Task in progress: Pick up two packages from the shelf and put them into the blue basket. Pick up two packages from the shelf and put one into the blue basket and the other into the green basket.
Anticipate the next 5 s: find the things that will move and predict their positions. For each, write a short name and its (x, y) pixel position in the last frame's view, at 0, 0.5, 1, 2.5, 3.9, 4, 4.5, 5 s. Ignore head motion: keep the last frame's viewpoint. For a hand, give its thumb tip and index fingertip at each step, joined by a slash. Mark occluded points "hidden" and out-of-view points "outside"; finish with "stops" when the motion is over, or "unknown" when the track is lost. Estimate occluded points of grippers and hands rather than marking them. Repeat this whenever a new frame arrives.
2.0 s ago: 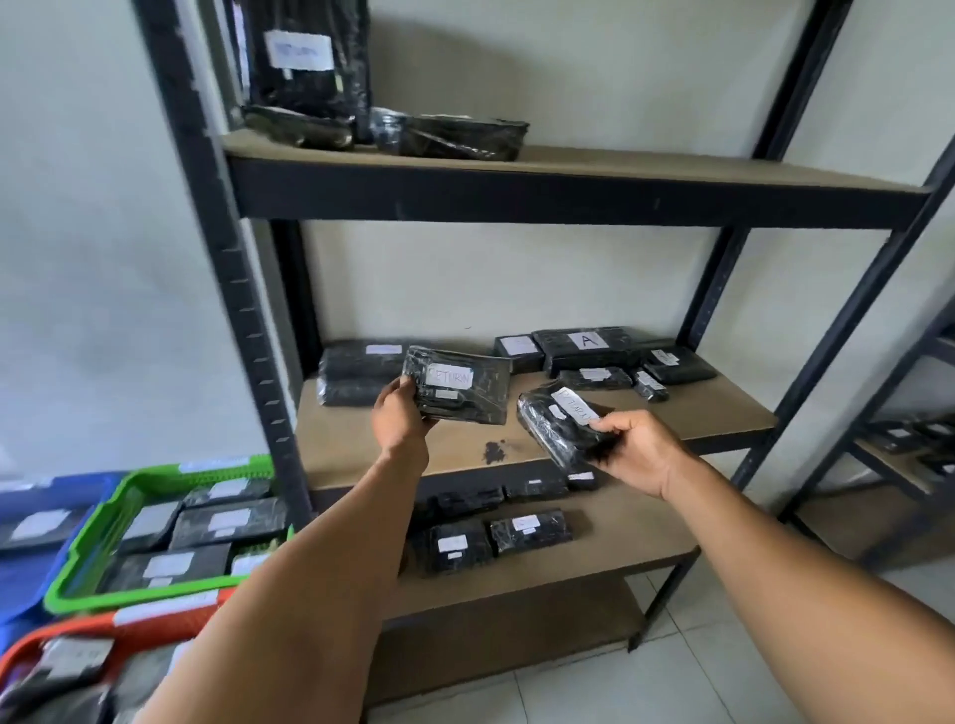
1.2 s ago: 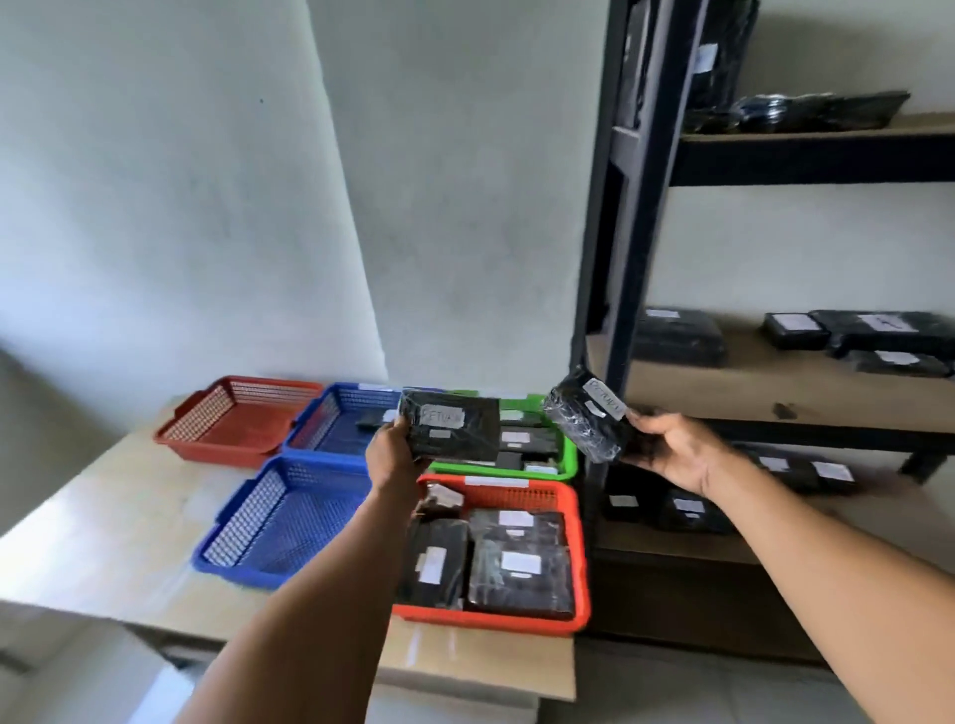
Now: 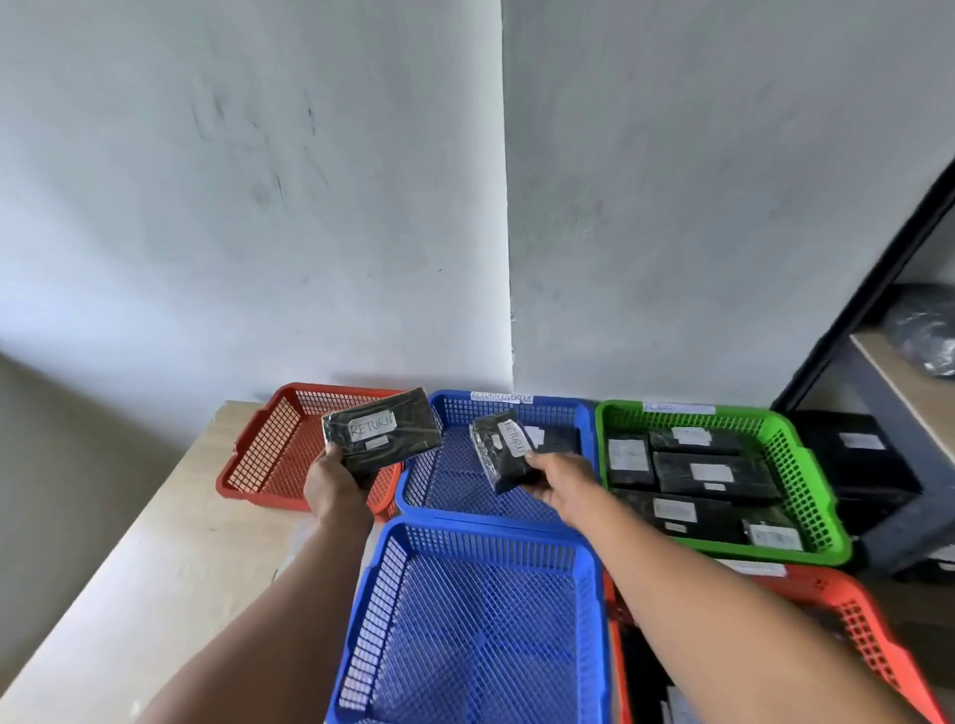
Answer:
medium black RETURN package: (382, 428) (390, 428) (402, 431) (473, 498) (450, 485) (450, 485) (450, 485) hidden
small thick black RETURN package: (504, 451) (457, 436) (458, 439) (454, 439) (454, 439) (454, 439) (454, 439) hidden
left hand: (341, 444)/(350, 443) (349, 428)/(354, 428) (358, 427)/(367, 425) (430, 482)/(434, 486) (527, 441)/(514, 435) (572, 439)/(553, 431) outside outside
right hand: (521, 463)/(529, 461) (452, 446)/(460, 457) (471, 442)/(468, 454) (502, 497)/(495, 503) (570, 462)/(569, 457) (615, 464)/(611, 463) outside outside

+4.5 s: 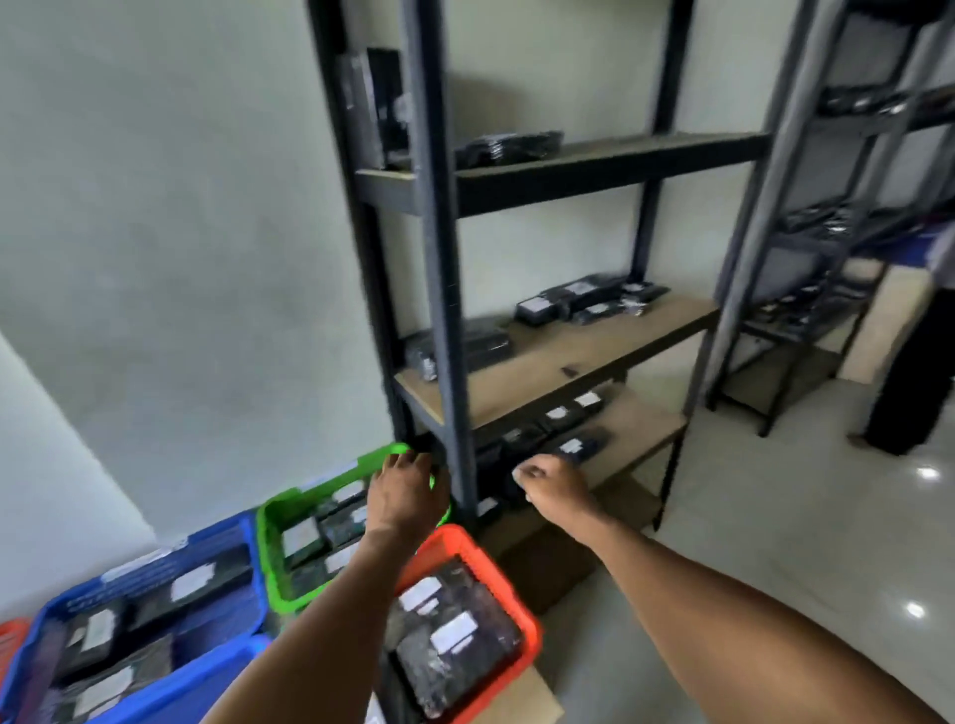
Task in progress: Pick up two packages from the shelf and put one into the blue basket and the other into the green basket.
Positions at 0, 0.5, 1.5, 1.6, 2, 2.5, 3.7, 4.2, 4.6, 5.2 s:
small square black box with large RETURN label: (537, 309) (537, 309) (537, 309) (537, 309) (537, 309) (538, 310) (576, 295) (576, 299) (576, 300) (582, 291)
long narrow black RETURN package: (597, 312) (597, 312) (597, 312) (597, 312) (597, 312) (596, 315) (596, 315) (603, 301) (637, 275) (643, 265)
left hand: (449, 472)/(431, 484) (617, 375)/(607, 369) (557, 313)/(543, 306) (554, 312)/(536, 304) (561, 315)/(525, 304) (560, 315)/(526, 306) (594, 307)/(563, 275) (592, 312)/(561, 277) (592, 313)/(563, 275) (600, 307)/(568, 267)
right hand: (515, 477)/(519, 489) (699, 387)/(695, 393) (628, 305)/(629, 304) (624, 305)/(619, 302) (612, 303)/(602, 293) (610, 319)/(596, 307) (608, 322)/(602, 307) (615, 311)/(606, 291) (648, 285)/(639, 258) (655, 276)/(647, 252)

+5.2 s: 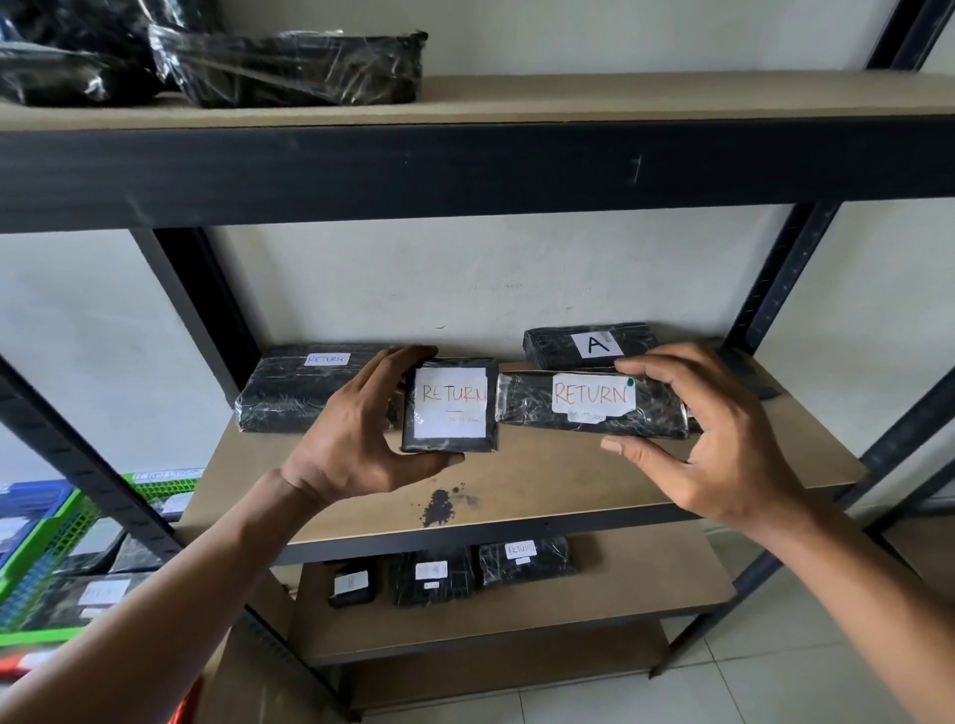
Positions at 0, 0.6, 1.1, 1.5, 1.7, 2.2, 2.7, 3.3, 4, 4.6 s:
small square black box with large RETURN label: (451, 405) (324, 538) outside outside outside outside outside outside outside outside
long narrow black RETURN package: (592, 403) (454, 593) outside outside outside outside outside outside outside outside
left hand: (456, 456)/(431, 349) (308, 607)/(287, 475) outside outside outside outside outside outside outside outside
right hand: (610, 438)/(626, 373) (488, 652)/(505, 555) outside outside outside outside outside outside outside outside

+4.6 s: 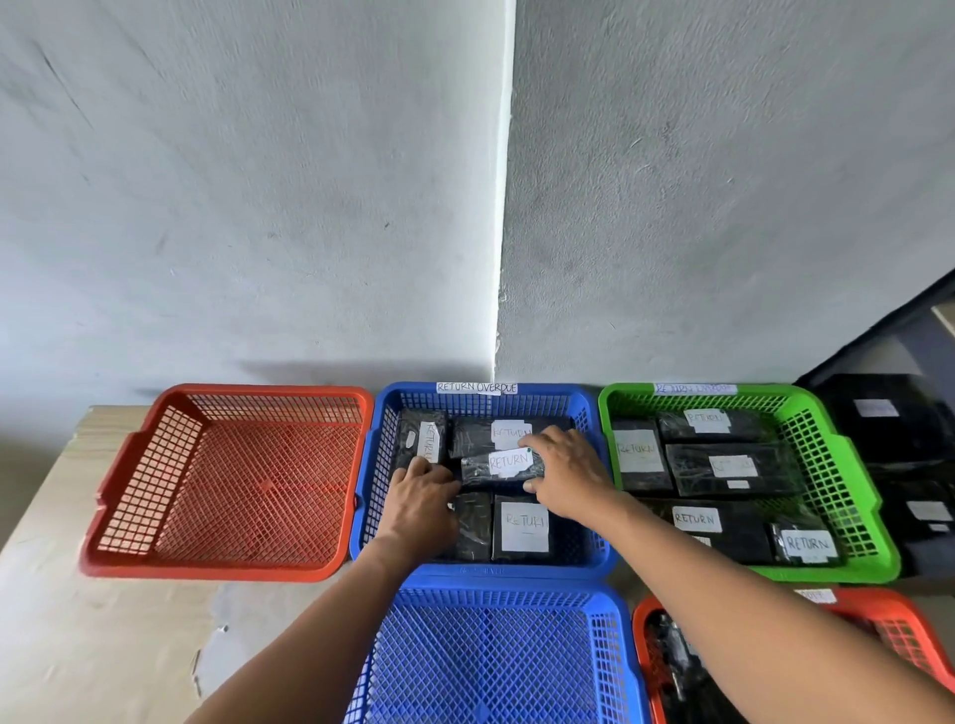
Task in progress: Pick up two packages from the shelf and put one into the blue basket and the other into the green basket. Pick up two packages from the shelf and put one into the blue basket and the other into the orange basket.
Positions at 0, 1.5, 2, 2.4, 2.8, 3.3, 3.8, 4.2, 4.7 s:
left hand: (455, 505)/(463, 480) (458, 502)/(454, 488) (471, 472)/(473, 454) (663, 459)/(623, 410) outside unknown
right hand: (524, 482)/(521, 435) (538, 483)/(525, 458) (623, 466)/(609, 432) (776, 496)/(770, 479) outside unknown

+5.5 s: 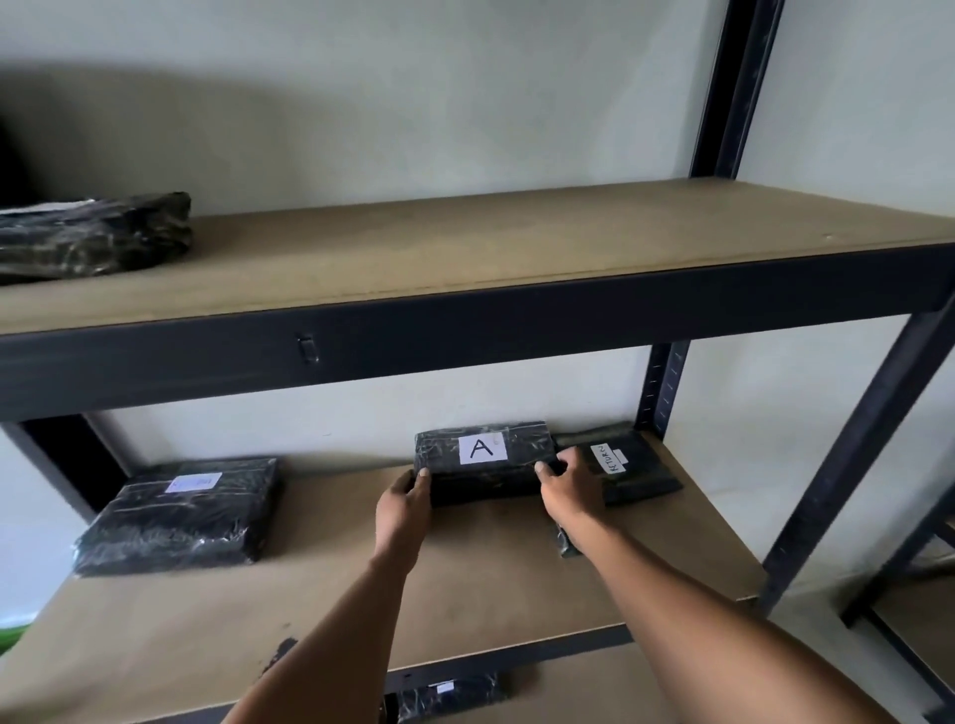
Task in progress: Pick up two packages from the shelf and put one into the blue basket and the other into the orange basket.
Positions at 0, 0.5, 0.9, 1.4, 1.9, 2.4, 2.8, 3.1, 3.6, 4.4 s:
black package labelled A: (483, 458) (461, 440) (461, 436) (458, 440) (374, 471) (365, 483) (361, 480) (346, 486) stops
tiny black RETURN package: (567, 539) (567, 539) (567, 539) (567, 539) (567, 539) (567, 539) (567, 539) (567, 531) (566, 518) (513, 460)
left hand: (424, 472)/(437, 484) (394, 493)/(394, 469) (379, 495)/(388, 454) (373, 503)/(383, 460) (285, 515)/(295, 488) (281, 525)/(287, 504) (296, 521)/(294, 497) (387, 483)/(390, 445) (513, 514)/(518, 498) (483, 463)/(485, 451)
right hand: (539, 466)/(554, 465) (523, 485)/(542, 465) (534, 496)/(539, 460) (530, 501)/(536, 467) (434, 501)/(449, 479) (420, 499)/(427, 480) (416, 492)/(430, 469) (508, 484)/(525, 487) (554, 549)/(594, 526) (539, 488)/(532, 444)

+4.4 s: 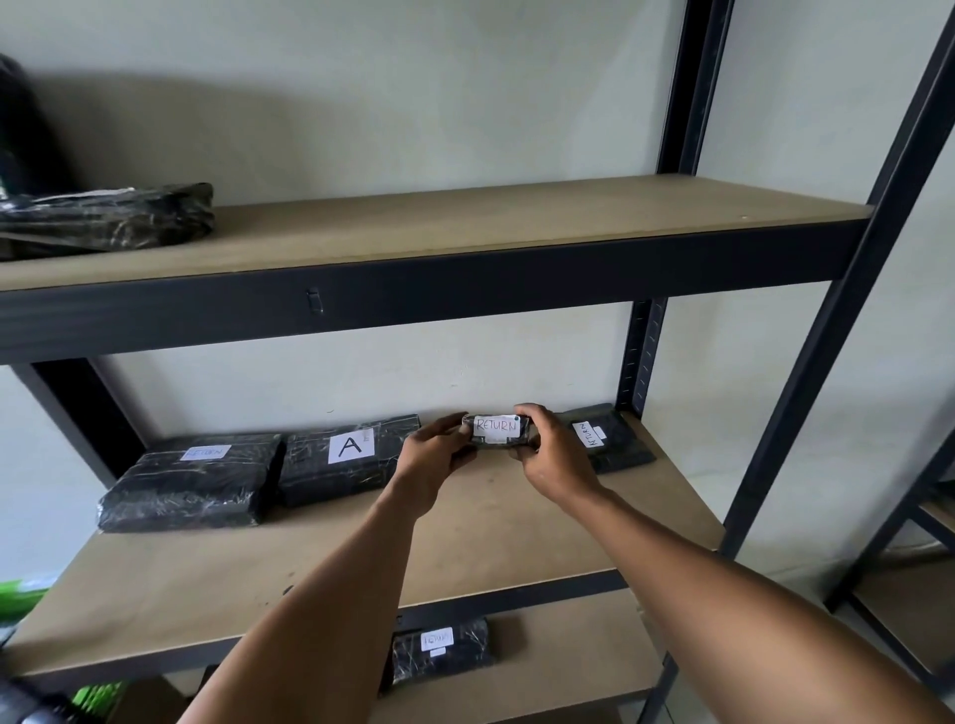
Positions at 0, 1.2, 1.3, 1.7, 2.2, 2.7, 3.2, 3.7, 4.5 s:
tiny black RETURN package: (497, 430) (474, 428) (475, 428) (477, 421) (476, 418) (464, 419) (451, 411) (448, 404) (412, 468)
flat square black RETURN package: (600, 439) (587, 443) (571, 445) (560, 451) (551, 457) (552, 428) (549, 412) (543, 405) (538, 478)
left hand: (469, 430)/(472, 421) (455, 439)/(454, 430) (456, 438)/(454, 429) (457, 432)/(455, 424) (456, 428)/(454, 421) (442, 427)/(441, 419) (426, 419)/(425, 409) (421, 412)/(421, 401) (385, 474)/(387, 467)
right hand: (520, 454)/(514, 414) (613, 428)/(624, 433) (607, 421)/(623, 443) (591, 439)/(610, 446) (573, 460)/(593, 461) (594, 448)/(588, 429) (588, 439)/(588, 420) (583, 432)/(583, 413) (572, 518)/(569, 507)

